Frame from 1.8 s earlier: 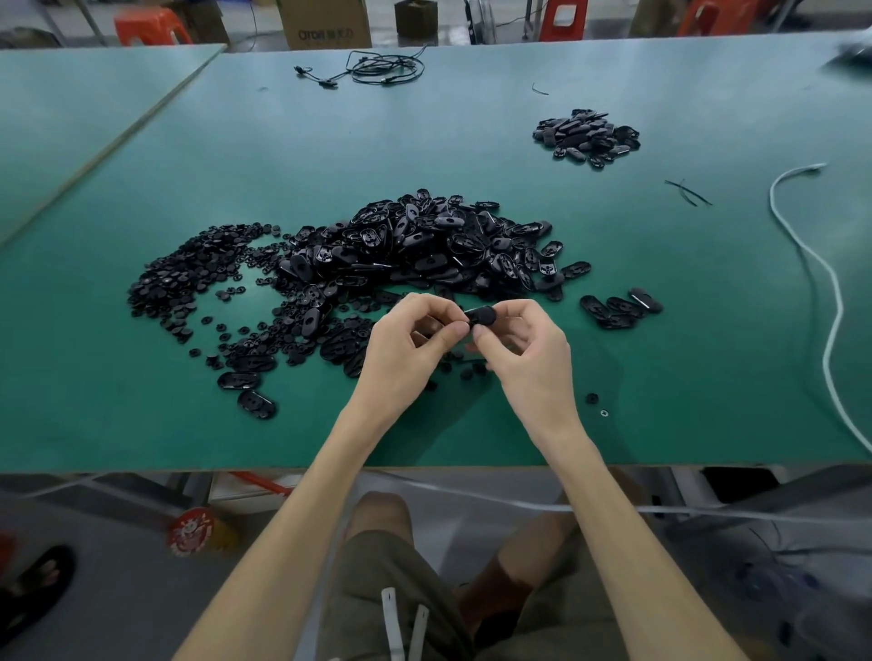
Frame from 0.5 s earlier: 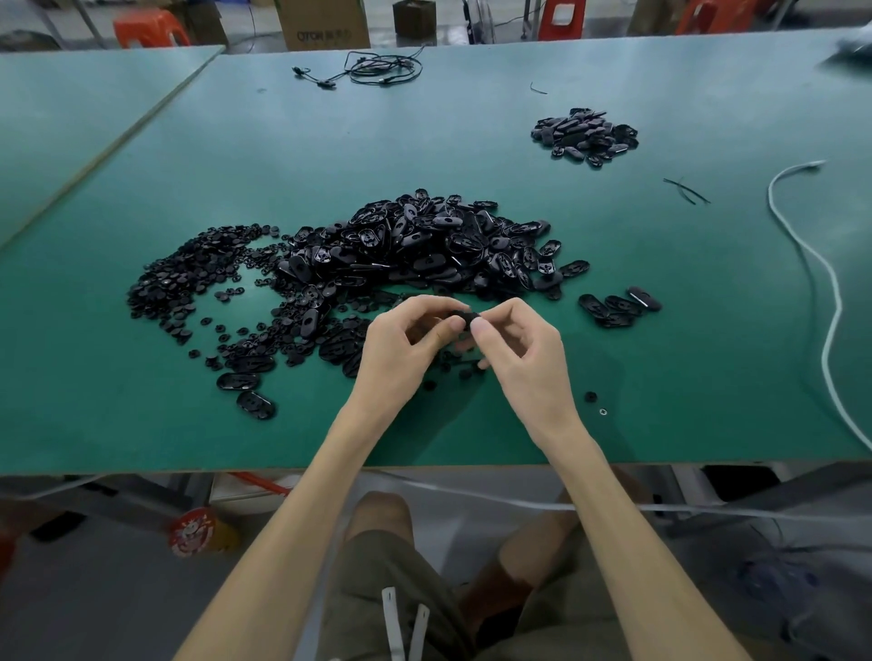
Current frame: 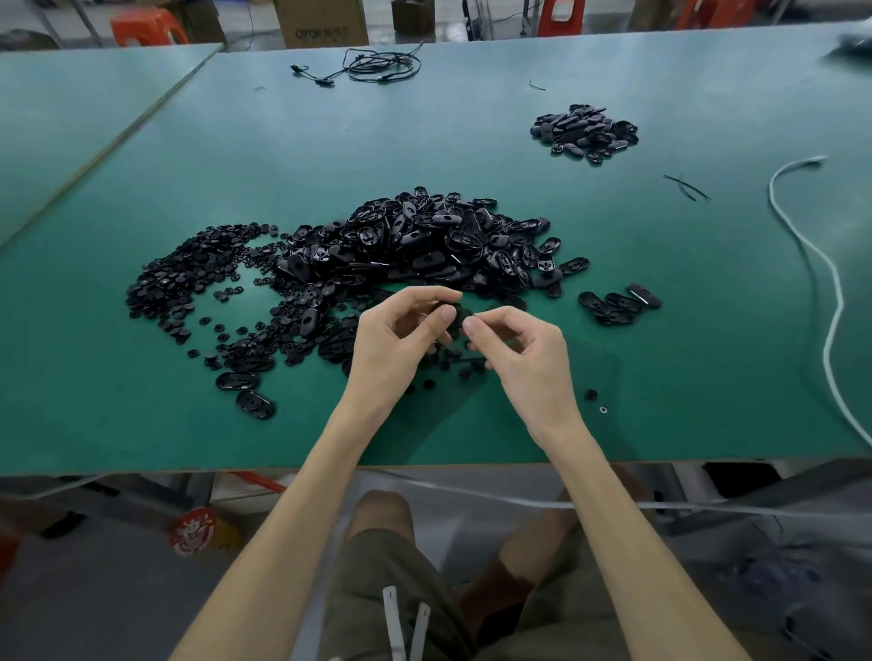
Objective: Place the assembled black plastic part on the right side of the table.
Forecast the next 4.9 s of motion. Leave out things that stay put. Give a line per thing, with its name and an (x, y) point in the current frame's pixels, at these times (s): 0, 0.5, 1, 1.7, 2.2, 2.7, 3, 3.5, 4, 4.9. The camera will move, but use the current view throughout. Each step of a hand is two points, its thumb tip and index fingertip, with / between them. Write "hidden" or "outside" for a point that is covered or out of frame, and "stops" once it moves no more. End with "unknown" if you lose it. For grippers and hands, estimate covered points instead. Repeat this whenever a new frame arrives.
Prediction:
left hand: (451, 313)/(452, 301) (452, 313)/(452, 313) (453, 323)/(458, 307) (460, 332)/(463, 312) (459, 333)/(462, 317) (448, 336)/(459, 318) (449, 336)/(458, 317) (456, 333)/(461, 314) (443, 318)/(459, 310) (454, 339)/(457, 326)
right hand: (470, 322)/(465, 329) (450, 340)/(451, 352) (469, 324)/(464, 318) (478, 320)/(476, 321) (474, 327)/(475, 326) (468, 334)/(466, 331) (467, 337)/(465, 333) (474, 332)/(472, 327) (488, 320)/(486, 315) (470, 334)/(470, 325)

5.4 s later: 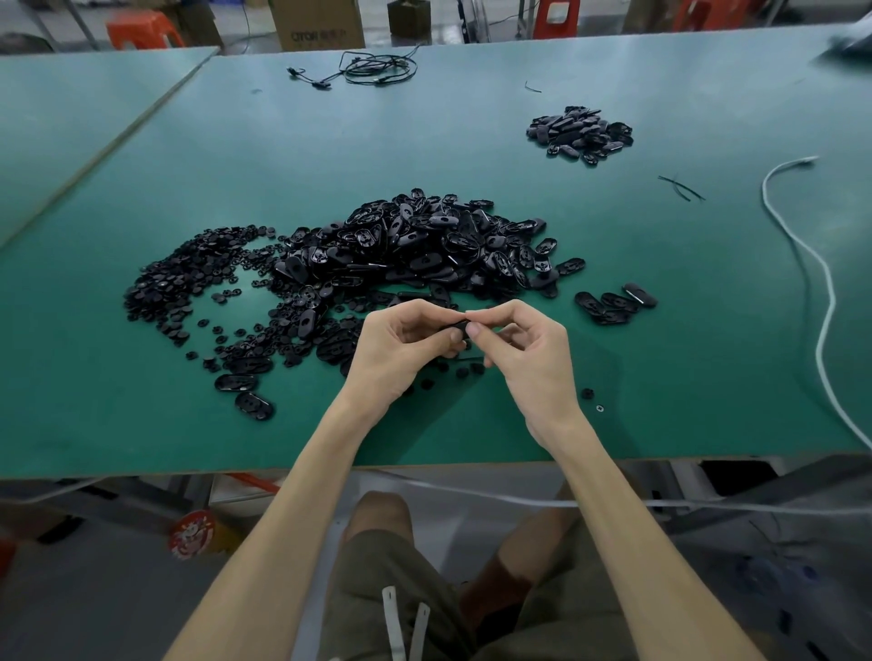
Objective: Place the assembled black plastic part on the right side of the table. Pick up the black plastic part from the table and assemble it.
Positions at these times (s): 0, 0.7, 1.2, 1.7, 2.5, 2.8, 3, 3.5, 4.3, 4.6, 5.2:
black oval plastic part: (461, 328) (527, 298) (558, 299) (590, 301) stops
black oval plastic part: hidden hidden hidden (427, 320) (445, 323) (439, 312) (439, 307) (439, 305) (464, 317) stops
left hand: (455, 338)/(458, 323) (427, 324)/(432, 305) (433, 329)/(436, 319) (434, 323)/(436, 319) (435, 317)/(444, 303) (438, 324)/(442, 299) (443, 323)/(442, 304) (441, 316)/(442, 302) (457, 335)/(461, 313) stops
right hand: (470, 330)/(471, 322) (545, 313)/(543, 287) (548, 317)/(584, 285) (455, 345)/(458, 322) (478, 320)/(475, 326) (484, 315)/(474, 312) (479, 324)/(473, 312) (477, 329)/(475, 315) (476, 326)/(481, 308) (477, 324)/(482, 314) (471, 329)/(478, 325)

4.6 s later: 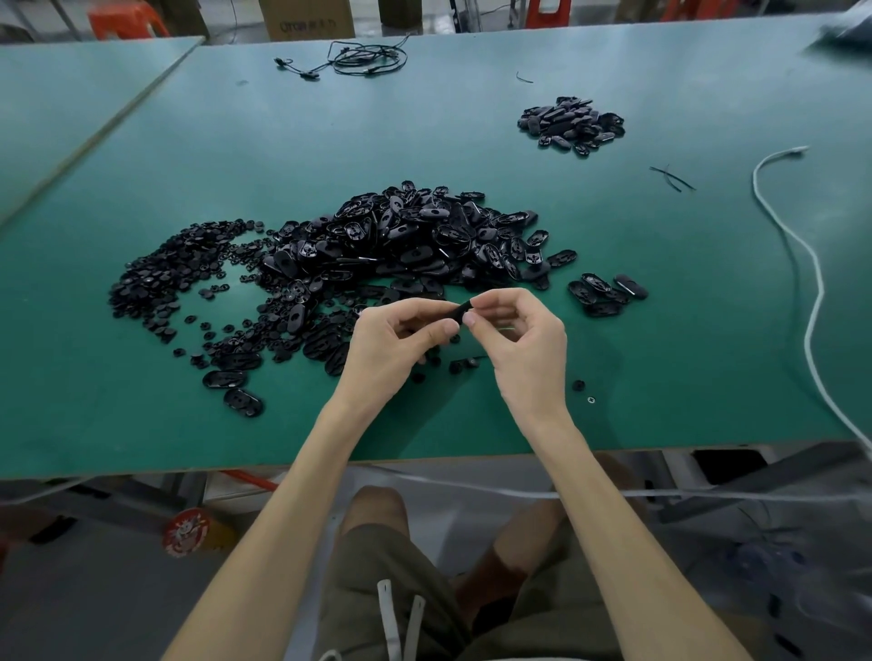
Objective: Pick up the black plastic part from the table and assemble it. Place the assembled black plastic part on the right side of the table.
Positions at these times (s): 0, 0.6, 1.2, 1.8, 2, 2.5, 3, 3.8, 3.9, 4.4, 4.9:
black oval plastic part: (461, 312) (457, 313) (461, 314) (451, 316) (438, 322) (436, 324) (448, 320) hidden hidden hidden (546, 290)
left hand: (454, 325)/(455, 306) (449, 322)/(454, 310) (443, 314)/(452, 312) (444, 324)/(450, 310) (437, 329)/(446, 316) (436, 331)/(445, 319) (442, 326)/(447, 312) (417, 315)/(407, 281) (415, 315)/(411, 285) (409, 303)/(410, 303) (395, 292)/(399, 295)
right hand: (468, 317)/(474, 307) (462, 322)/(469, 318) (454, 317)/(470, 308) (461, 320)/(459, 313) (456, 324)/(452, 316) (453, 328)/(451, 320) (462, 323)/(462, 316) (550, 310)/(591, 283) (548, 310)/(599, 278) (525, 304)/(598, 237) (474, 313)/(468, 285)

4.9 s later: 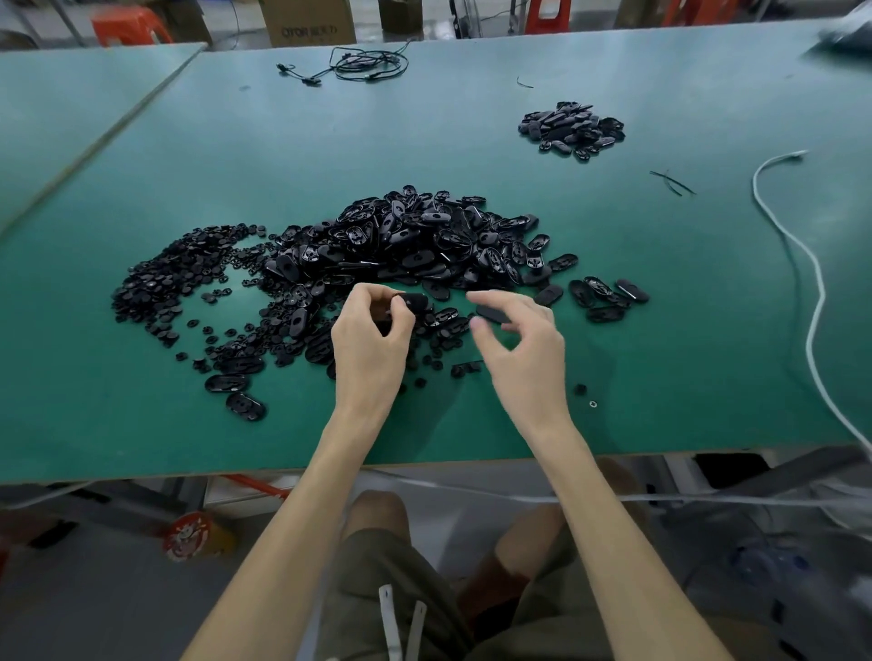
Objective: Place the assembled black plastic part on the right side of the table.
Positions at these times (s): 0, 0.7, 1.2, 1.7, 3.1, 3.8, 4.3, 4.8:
black oval plastic part: (410, 303) (441, 313) (449, 308) (455, 309) (458, 317) (452, 317) (447, 311) (452, 329)
left hand: (398, 297)/(402, 300) (432, 311)/(441, 293) (444, 323)/(450, 294) (447, 327)/(453, 297) (457, 336)/(457, 312) (448, 330)/(448, 308) (439, 322)/(445, 305) (442, 333)/(449, 318)
right hand: (477, 318)/(471, 290) (464, 330)/(456, 332) (466, 323)/(465, 309) (473, 312)/(471, 314) (468, 325)/(467, 323) (465, 327)/(457, 312) (461, 323)/(455, 292) (460, 327)/(458, 319)

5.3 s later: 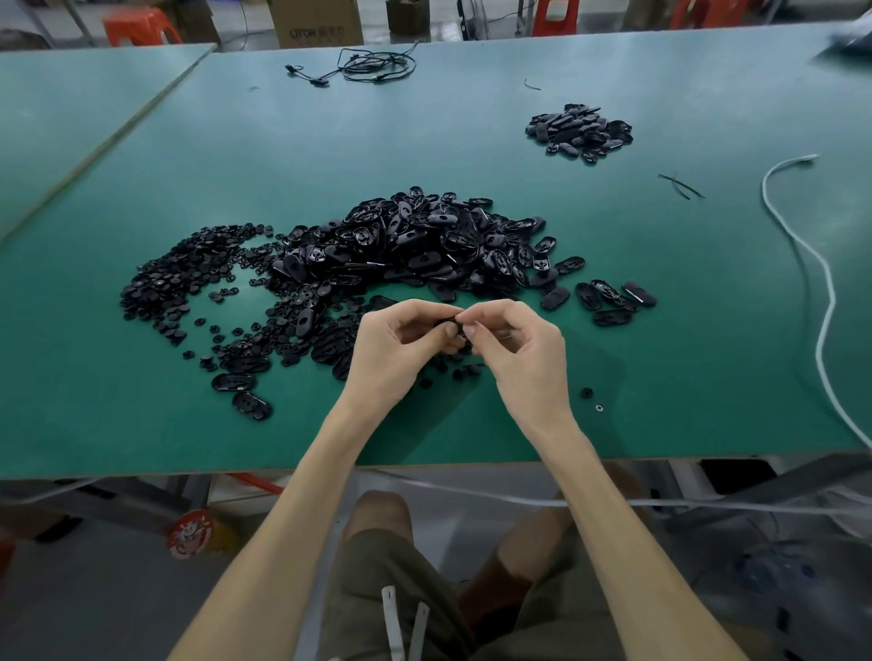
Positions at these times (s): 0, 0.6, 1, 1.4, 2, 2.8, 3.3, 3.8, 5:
black oval plastic part: (456, 328) (595, 287) (594, 293) stops
black oval plastic part: hidden hidden (434, 307) (427, 306) (454, 315) (461, 318) (465, 321) (461, 321) (457, 324)
left hand: (452, 331)/(453, 317) (470, 344)/(460, 324) (419, 304)/(429, 308) (407, 303)/(416, 293) (440, 323)/(448, 303) (459, 332)/(460, 314) (451, 333)/(456, 321) stops
right hand: (472, 329)/(463, 318) (554, 322)/(599, 288) (526, 315)/(589, 256) (448, 344)/(458, 334) (491, 312)/(484, 312) (473, 326)/(472, 323) (463, 329)/(471, 318) (470, 327)/(465, 313) (471, 330)/(462, 316)

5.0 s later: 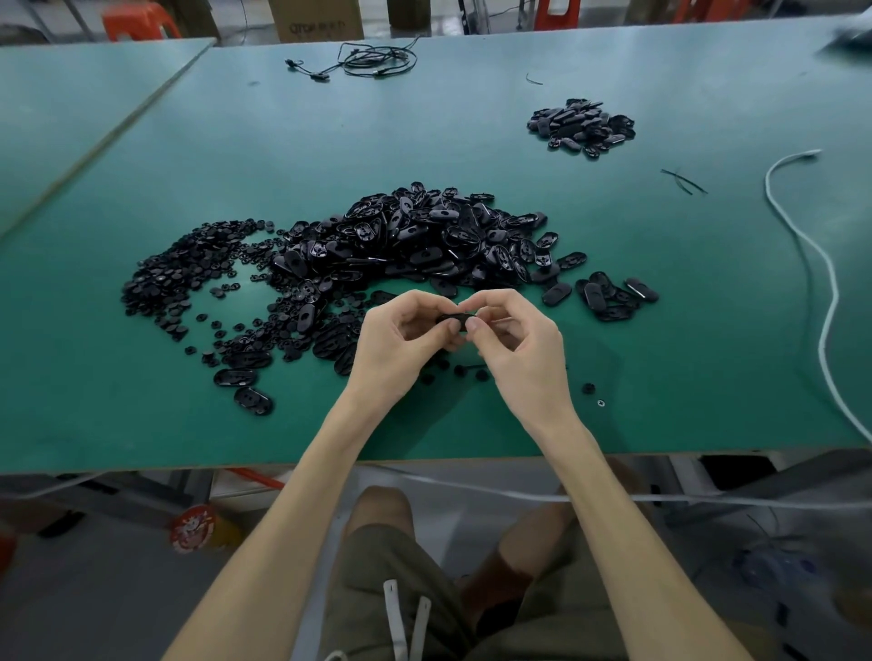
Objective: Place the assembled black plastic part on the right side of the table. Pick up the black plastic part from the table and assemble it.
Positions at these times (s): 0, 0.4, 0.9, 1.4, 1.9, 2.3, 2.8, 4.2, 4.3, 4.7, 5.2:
black oval plastic part: (459, 320) (552, 290) (575, 292) (600, 294) stops
black oval plastic part: hidden (453, 313) (454, 314) (442, 311) (436, 302) (430, 306) (439, 306) (456, 305) (456, 303) (466, 309) (467, 315)
small round black button: hidden hidden hidden hidden hidden hidden (471, 320) (492, 309) (490, 307) hidden hidden
left hand: (452, 329)/(454, 316) (438, 316)/(448, 289) (438, 323)/(444, 308) (424, 308)/(428, 310) (411, 295)/(421, 299) (412, 292)/(421, 304) (418, 295)/(429, 306) (438, 308)/(444, 300) (439, 308)/(443, 302) (456, 327)/(459, 308) (461, 326)/(462, 315)
right hand: (473, 326)/(464, 313) (557, 312)/(558, 284) (551, 317)/(625, 273) (451, 337)/(455, 322) (442, 350)/(447, 345) (456, 348)/(452, 340) (479, 324)/(476, 314) (508, 310)/(492, 305) (495, 311)/(490, 307) (481, 319)/(479, 314) (477, 321)/(478, 318)

